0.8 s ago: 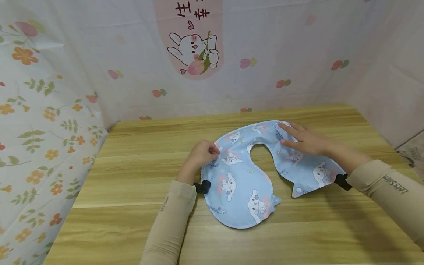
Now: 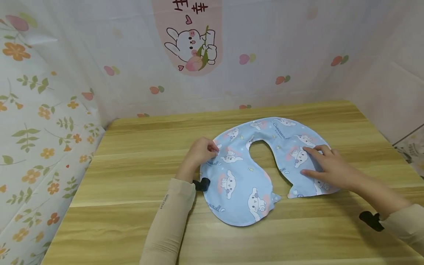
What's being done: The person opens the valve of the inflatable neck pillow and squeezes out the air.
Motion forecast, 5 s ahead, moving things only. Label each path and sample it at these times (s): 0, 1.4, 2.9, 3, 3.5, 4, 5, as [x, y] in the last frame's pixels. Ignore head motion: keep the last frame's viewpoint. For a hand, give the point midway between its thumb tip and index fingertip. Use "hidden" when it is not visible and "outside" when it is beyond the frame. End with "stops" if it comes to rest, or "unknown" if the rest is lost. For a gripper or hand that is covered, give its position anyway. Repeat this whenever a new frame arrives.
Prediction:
right hand: [305, 161] [297, 149] [293, 140] [291, 137] [276, 141] [276, 142] [251, 131]

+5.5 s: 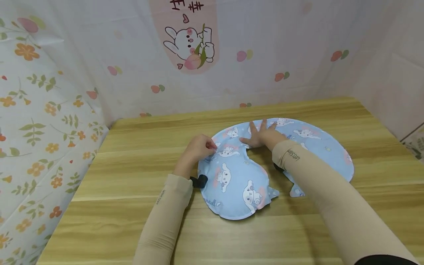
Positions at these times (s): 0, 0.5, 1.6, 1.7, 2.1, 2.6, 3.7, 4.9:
right hand: [247, 130] [228, 141] [229, 170] [230, 176] [225, 182] [222, 185] [229, 158] [227, 138]

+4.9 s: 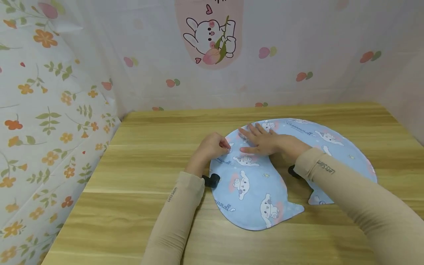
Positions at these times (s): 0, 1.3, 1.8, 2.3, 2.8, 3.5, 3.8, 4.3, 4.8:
right hand: [243, 138] [318, 150] [312, 152] [307, 148] [302, 144] [302, 147] [307, 152] [309, 148] [313, 162]

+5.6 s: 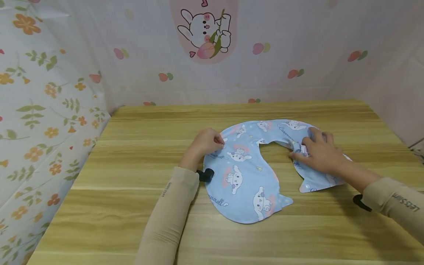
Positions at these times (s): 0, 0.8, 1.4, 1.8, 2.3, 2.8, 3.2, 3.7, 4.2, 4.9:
light blue inflatable neck pillow: [275, 132] [274, 135] [274, 135] [274, 135] [274, 132] [273, 130] [270, 131] [268, 132] [270, 131] [262, 138]
right hand: [299, 151] [297, 149] [298, 152] [295, 152] [293, 145] [288, 132] [287, 135] [285, 136] [275, 127] [248, 131]

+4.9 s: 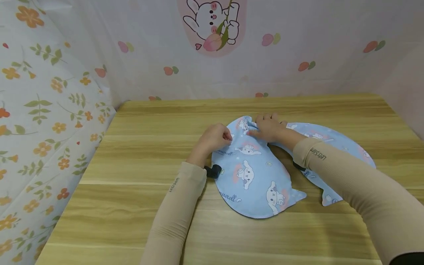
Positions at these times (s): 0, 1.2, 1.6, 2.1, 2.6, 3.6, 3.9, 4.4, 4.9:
light blue inflatable neck pillow: [270, 134] [275, 138] [282, 137] [283, 135] [284, 135] [284, 134] [285, 134] stops
right hand: [255, 127] [251, 115] [247, 164] [242, 174] [243, 173] [248, 175] [256, 160] [258, 148] [255, 151]

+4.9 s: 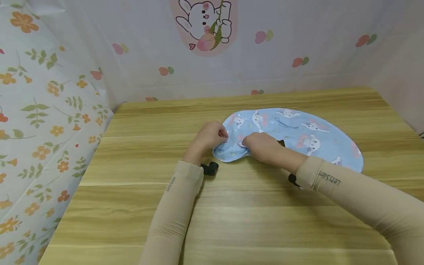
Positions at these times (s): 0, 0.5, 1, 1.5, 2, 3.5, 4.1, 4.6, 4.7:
light blue inflatable neck pillow: [284, 130] [283, 131] [286, 130] [284, 131] [282, 132] [272, 124] [273, 126] [274, 124] [276, 122]
right hand: [251, 148] [247, 149] [236, 137] [236, 134] [236, 140] unknown

